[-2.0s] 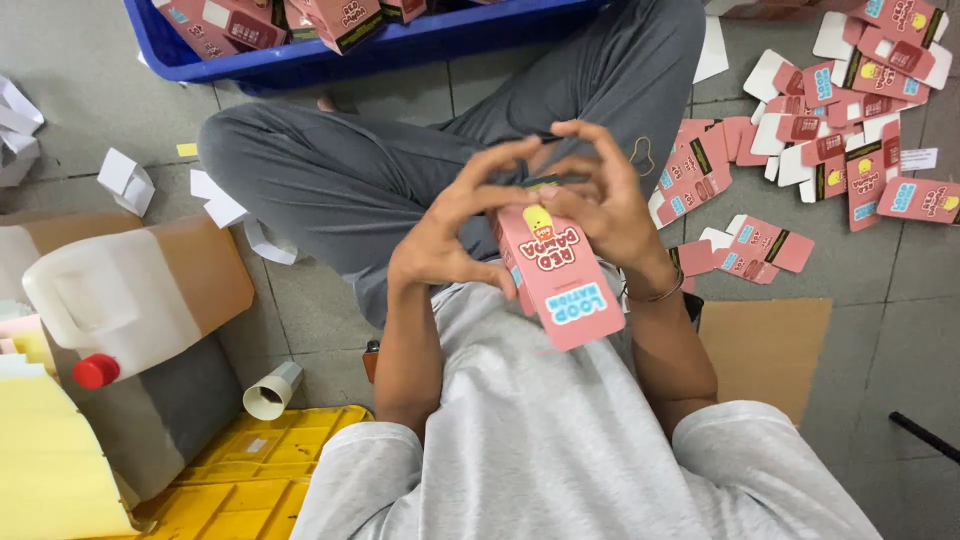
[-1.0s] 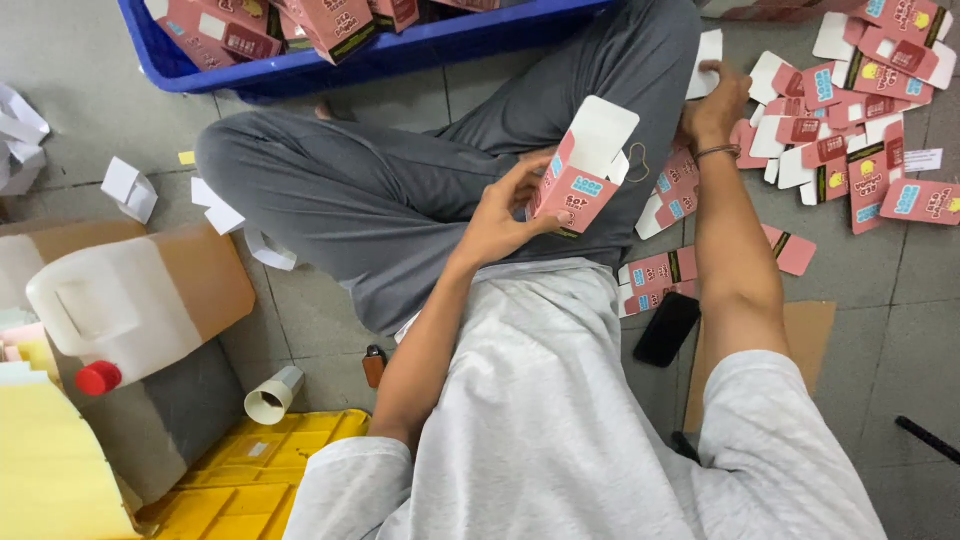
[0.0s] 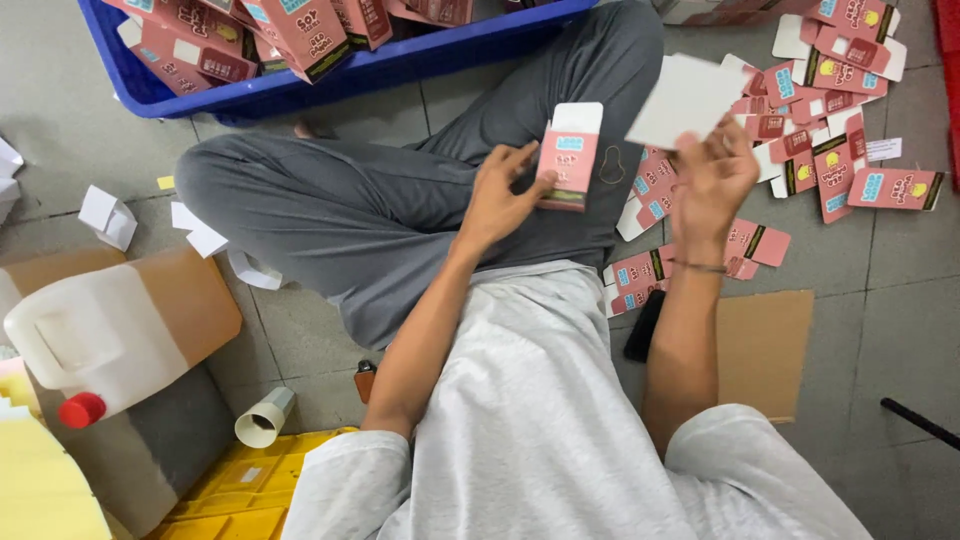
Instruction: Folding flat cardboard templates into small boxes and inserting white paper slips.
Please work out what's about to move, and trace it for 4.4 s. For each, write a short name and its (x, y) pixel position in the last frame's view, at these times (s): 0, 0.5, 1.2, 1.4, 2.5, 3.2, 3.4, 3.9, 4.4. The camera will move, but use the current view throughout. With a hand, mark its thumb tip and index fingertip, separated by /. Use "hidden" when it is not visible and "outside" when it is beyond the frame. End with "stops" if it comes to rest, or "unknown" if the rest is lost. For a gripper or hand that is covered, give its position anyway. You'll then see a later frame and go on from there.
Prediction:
pink cardboard box: (569, 162) (487, 143) (487, 143) (487, 143) (487, 143) (492, 144) (488, 143) (508, 136) (480, 187)
white paper slip: (684, 102) (533, 197) (528, 217) (514, 202) (521, 198) (398, 171) (410, 161) (445, 154) (412, 190)
left hand: (556, 182)/(538, 148) (524, 190)/(524, 161) (517, 221)/(521, 191) (497, 202)/(500, 167) (522, 222)/(483, 194) (420, 210)/(377, 147) (424, 193)/(398, 142) (438, 170)/(447, 145) (435, 221)/(411, 166)
right hand: (689, 137)/(716, 113) (564, 192)/(572, 159) (556, 188)/(562, 178) (553, 234)/(582, 161) (542, 217)/(599, 181) (496, 139)/(550, 113) (483, 143)/(536, 105) (490, 141)/(553, 98) (483, 225)/(516, 125)

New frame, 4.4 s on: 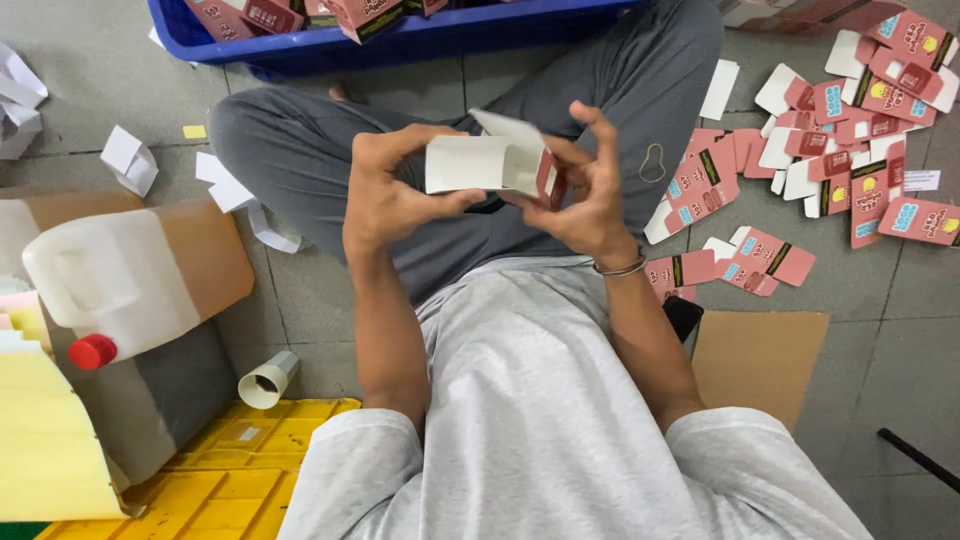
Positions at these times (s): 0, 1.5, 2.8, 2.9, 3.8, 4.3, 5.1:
pink cardboard box: (528, 170) (490, 194) (507, 191) (507, 188) (441, 150) hidden hidden
white paper slip: (468, 164) (472, 212) (478, 211) (478, 208) hidden hidden hidden
left hand: (478, 199)/(463, 139) (519, 261)/(501, 188) (499, 234)/(495, 218) (502, 239)/(494, 226) (438, 200)/(403, 144) outside (580, 197)/(574, 180)
right hand: (521, 209)/(575, 109) (494, 255)/(565, 132) (500, 240)/(575, 129) (502, 242)/(582, 127) (509, 218)/(569, 114) (582, 175)/(588, 173) (746, 180)/(742, 205)

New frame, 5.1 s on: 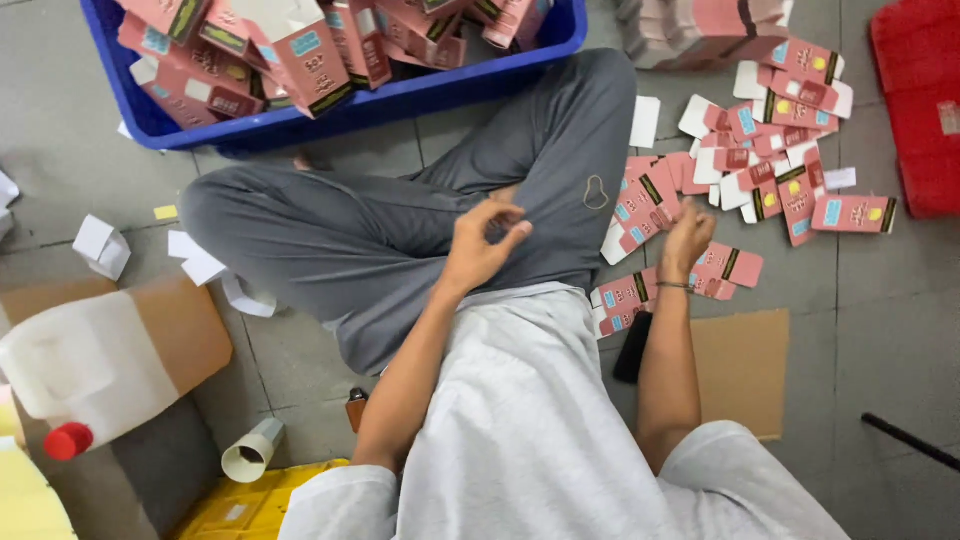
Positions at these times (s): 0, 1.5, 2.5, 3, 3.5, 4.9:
pink cardboard box template: (799, 195) (799, 195) (733, 163) (590, 138) (524, 166) (499, 170)
left hand: (531, 230)/(522, 215) (585, 204)/(590, 169) (591, 207)/(597, 175) (556, 189)/(557, 151) (511, 219)/(555, 157) (482, 204)/(526, 163)
right hand: (689, 196)/(691, 218) (758, 137)/(750, 193) (720, 180)/(737, 205) (544, 227)/(610, 224) (510, 277)/(576, 230) (594, 238)/(559, 193)

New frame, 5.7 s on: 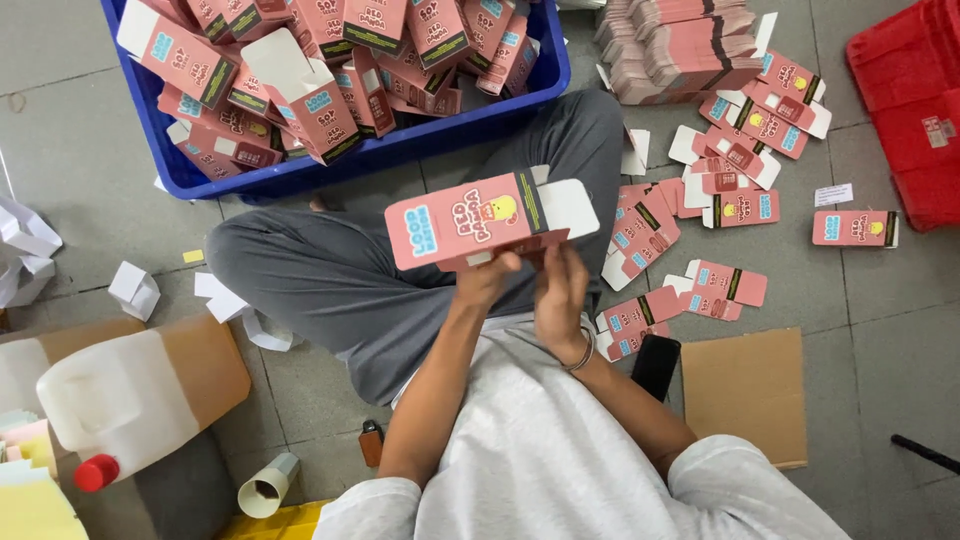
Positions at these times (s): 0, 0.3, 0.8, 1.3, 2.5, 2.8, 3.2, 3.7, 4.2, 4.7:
pink cardboard box template: (483, 219) (504, 244) (543, 239) (522, 272) (516, 296) (512, 292) (514, 296) (521, 301) (526, 310) (528, 315)
left hand: (522, 264)/(498, 218) (518, 280)/(499, 216) (468, 250)/(467, 181) (507, 274)/(509, 238) (519, 268)/(516, 249) (514, 253)/(518, 244) (507, 259)/(521, 249) (516, 268)/(528, 245) (521, 275)/(534, 263) (520, 272)/(531, 260)
right hand: (555, 252)/(536, 238) (546, 255)/(540, 232) (543, 256)/(602, 198) (524, 295)/(549, 248) (518, 304)/(535, 246) (510, 305)/(534, 236) (515, 302)/(536, 240) (524, 296)/(543, 243) (527, 300)/(542, 263) (528, 295)/(539, 264)

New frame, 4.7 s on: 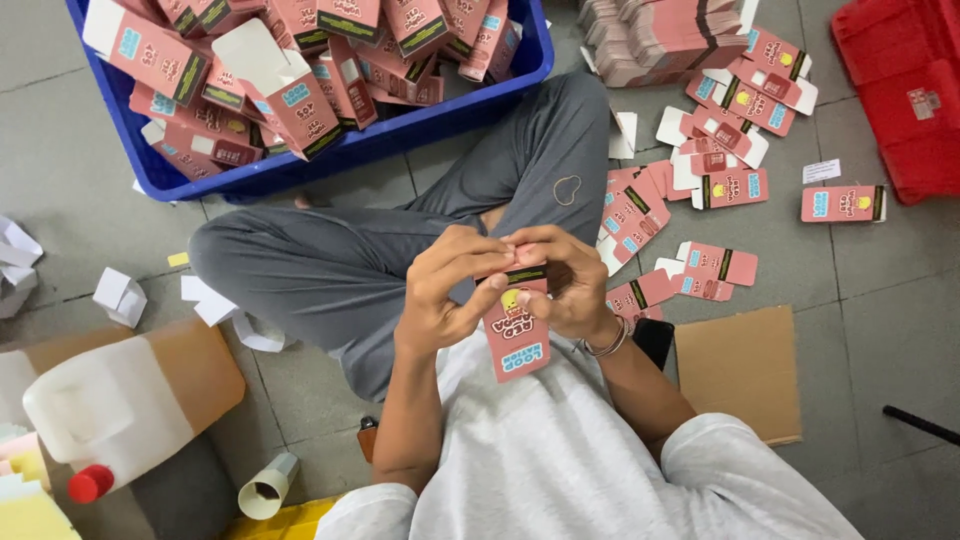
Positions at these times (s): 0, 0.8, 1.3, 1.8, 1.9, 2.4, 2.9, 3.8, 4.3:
pink cardboard box template: (514, 315) (517, 313) (516, 314) (518, 318) (519, 312) (533, 297) (531, 284) (536, 218) (551, 220)
white paper slip: (622, 135) (622, 135) (622, 135) (622, 135) (622, 135) (622, 135) (622, 135) (622, 135) (625, 112)
left hand: (504, 273)/(514, 260) (512, 270)/(512, 259) (498, 259)/(492, 254) (510, 257)/(504, 259) (509, 252)/(509, 248) (506, 313)/(508, 221) (531, 305)/(522, 250) (534, 246)/(513, 197) (542, 247)/(527, 201)
right hand: (515, 294)/(525, 261) (513, 291)/(520, 260) (506, 283)/(504, 250) (515, 281)/(518, 257) (519, 273)/(524, 250) (535, 247)/(522, 217) (531, 247)/(507, 230) (641, 141)/(643, 140) (613, 134)/(648, 106)

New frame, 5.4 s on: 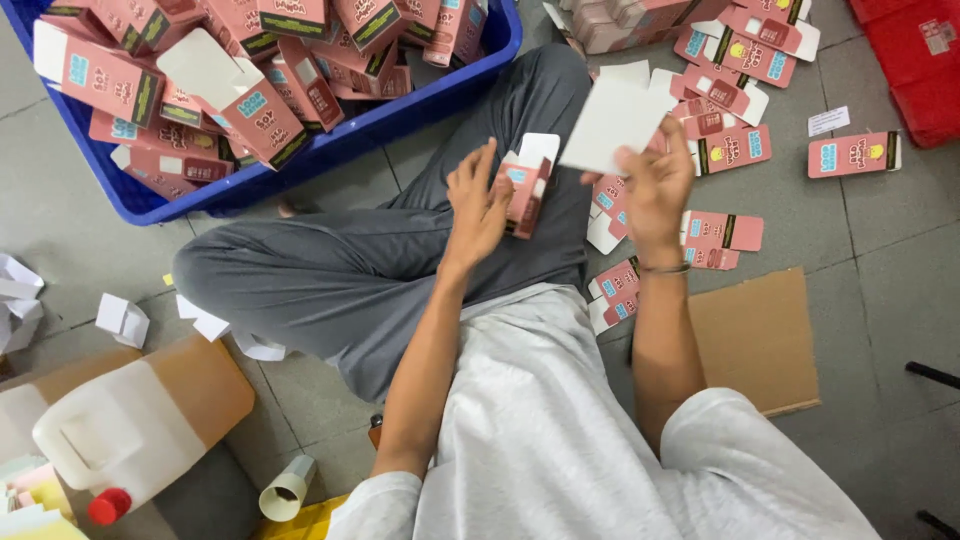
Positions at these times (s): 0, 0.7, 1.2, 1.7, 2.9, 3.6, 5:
pink cardboard box template: (523, 189) (436, 163) (436, 163) (436, 163) (436, 172) (441, 187) (534, 198)
white paper slip: hidden (487, 243) (464, 237) (487, 218) (338, 213) (331, 221) (492, 248)
left hand: (507, 174)/(494, 139) (491, 209)/(494, 201) (502, 282)/(483, 168) (500, 272)/(495, 222) (367, 237)/(314, 184) (356, 247)/(307, 190) (522, 252)/(476, 227)
right hand: (624, 152)/(638, 119) (536, 200)/(537, 198) (547, 192)/(555, 167) (512, 254)/(521, 213) (444, 191)/(476, 136) (436, 212)/(454, 174) (496, 196)/(554, 181)

